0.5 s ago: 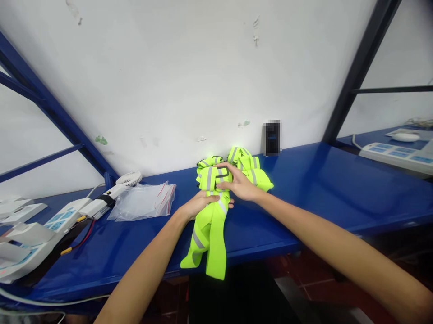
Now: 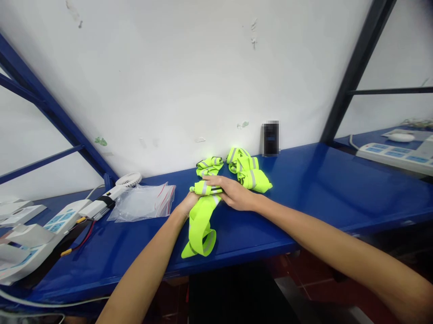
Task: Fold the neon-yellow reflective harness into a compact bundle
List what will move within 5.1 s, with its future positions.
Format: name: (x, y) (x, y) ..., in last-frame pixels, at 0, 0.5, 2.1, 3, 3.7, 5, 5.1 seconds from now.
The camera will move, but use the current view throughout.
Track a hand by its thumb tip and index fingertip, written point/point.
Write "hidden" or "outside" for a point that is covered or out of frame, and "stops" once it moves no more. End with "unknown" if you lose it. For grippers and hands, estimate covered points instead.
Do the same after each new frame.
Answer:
neon-yellow reflective harness: (204, 209) (206, 211) (217, 185) (215, 184) (219, 185) stops
right hand: (223, 194)/(205, 185) (218, 194)/(201, 187) (216, 191)/(209, 179) (215, 191)/(211, 188) (219, 186)/(214, 181) (215, 183)/(214, 185) (215, 179)/(212, 181)

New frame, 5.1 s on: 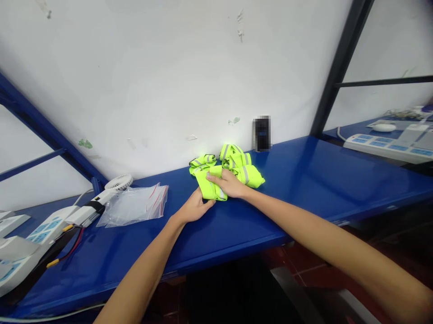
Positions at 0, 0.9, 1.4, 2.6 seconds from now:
left hand: (217, 199)/(219, 187) (211, 192)/(210, 178) (217, 190)/(209, 174) (208, 177)/(200, 167)
right hand: (207, 177)/(204, 179) (207, 177)/(205, 175) (212, 171)/(210, 168) (213, 162)/(215, 171)

